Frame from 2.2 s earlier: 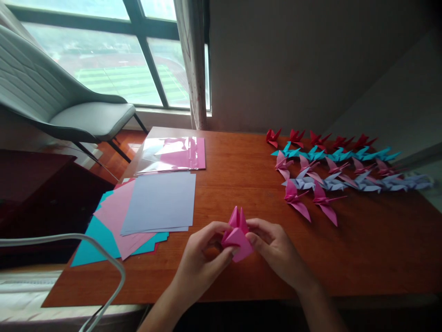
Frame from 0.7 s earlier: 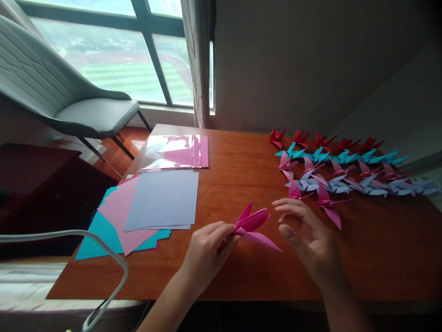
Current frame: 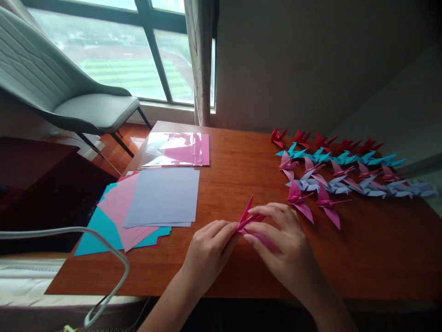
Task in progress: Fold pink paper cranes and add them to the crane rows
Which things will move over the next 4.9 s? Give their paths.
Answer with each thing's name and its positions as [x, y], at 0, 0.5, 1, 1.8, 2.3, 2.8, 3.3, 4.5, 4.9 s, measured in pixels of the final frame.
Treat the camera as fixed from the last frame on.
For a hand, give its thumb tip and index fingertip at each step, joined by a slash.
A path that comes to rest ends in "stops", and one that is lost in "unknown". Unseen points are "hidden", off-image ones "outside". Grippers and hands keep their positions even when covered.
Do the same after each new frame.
partly folded pink paper crane: [247, 222] [250, 231] [248, 234] [248, 234] [246, 227] [242, 222] [242, 224] [242, 222] [241, 213]
left hand: [238, 235]/[242, 229] [242, 238]/[245, 233] [245, 240]/[246, 236] [245, 241]/[246, 235] [239, 235]/[242, 229] [238, 234]/[240, 229] [239, 235]/[241, 230] [238, 235]/[241, 233] [228, 229]/[230, 226]
right hand: [250, 232]/[246, 231] [251, 228]/[251, 234] [249, 229]/[253, 236] [249, 231]/[252, 236] [255, 225]/[252, 226] [247, 230]/[244, 234] [247, 233]/[242, 232] [248, 230]/[240, 236] [297, 227]/[280, 198]

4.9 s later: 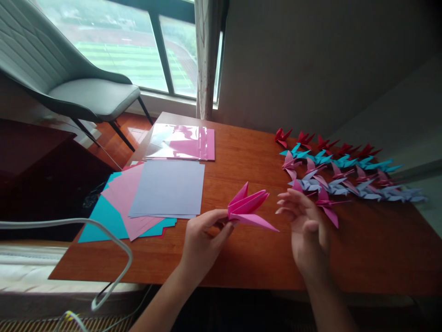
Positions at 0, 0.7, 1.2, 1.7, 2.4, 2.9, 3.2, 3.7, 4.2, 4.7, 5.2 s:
partly folded pink paper crane: [247, 207] [249, 214] [242, 213] [242, 214] [245, 215] [235, 206] [231, 210] [231, 214] [239, 229] [241, 245] [246, 246]
left hand: [235, 222]/[237, 219] [246, 231]/[248, 223] [243, 228]/[248, 225] [239, 228]/[246, 219] [242, 228]/[249, 218] [238, 223]/[237, 208] [248, 230]/[243, 220] [240, 230]/[238, 226] [253, 244]/[253, 227] [248, 242]/[254, 222] [242, 234]/[253, 225]
right hand: [305, 222]/[286, 195] [245, 224]/[246, 207] [251, 226]/[245, 224] [244, 226]/[245, 232] [253, 222]/[252, 227] [254, 217]/[251, 216] [245, 218]/[240, 218] [252, 224]/[247, 220] [257, 231]/[253, 233] [259, 238]/[252, 227] [261, 238]/[248, 230]

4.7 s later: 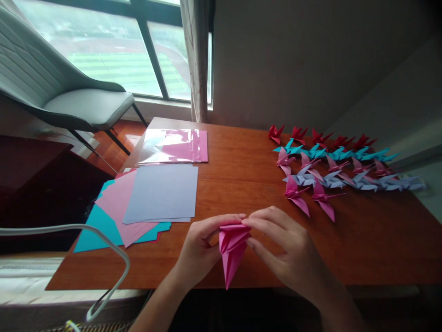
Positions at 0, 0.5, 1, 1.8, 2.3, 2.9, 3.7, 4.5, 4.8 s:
partly folded pink paper crane: [232, 245] [239, 246] [244, 235] [246, 231] [247, 232] [245, 226] stops
left hand: [241, 241]/[245, 221] [236, 234]/[245, 225] [240, 243]/[247, 235] [243, 243]/[247, 238] [243, 242]/[247, 239] [235, 232]/[240, 217] [234, 230]/[236, 213] [233, 230]/[239, 215] [235, 231]/[240, 217]
right hand: [250, 237]/[242, 227] [253, 237]/[239, 230] [250, 234]/[246, 238] [259, 225]/[258, 223] [259, 228]/[257, 227] [266, 220]/[265, 222] [263, 219]/[257, 218] stops

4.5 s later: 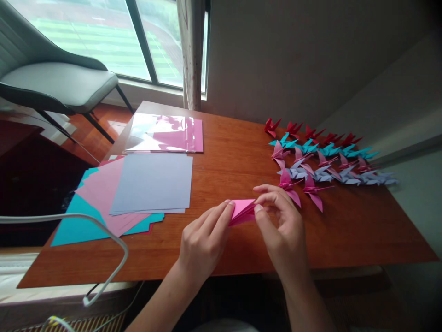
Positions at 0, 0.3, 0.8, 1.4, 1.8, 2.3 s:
partly folded pink paper crane: [242, 211] [240, 213] [251, 224] stops
left hand: [229, 220]/[236, 206] [231, 221]/[236, 208] [239, 232]/[246, 220] [240, 233]/[249, 224] stops
right hand: [257, 208]/[255, 208] [259, 210]/[255, 208] [270, 220]/[263, 222] [271, 221]/[265, 227] [271, 220]/[265, 227] [269, 219]/[262, 224]

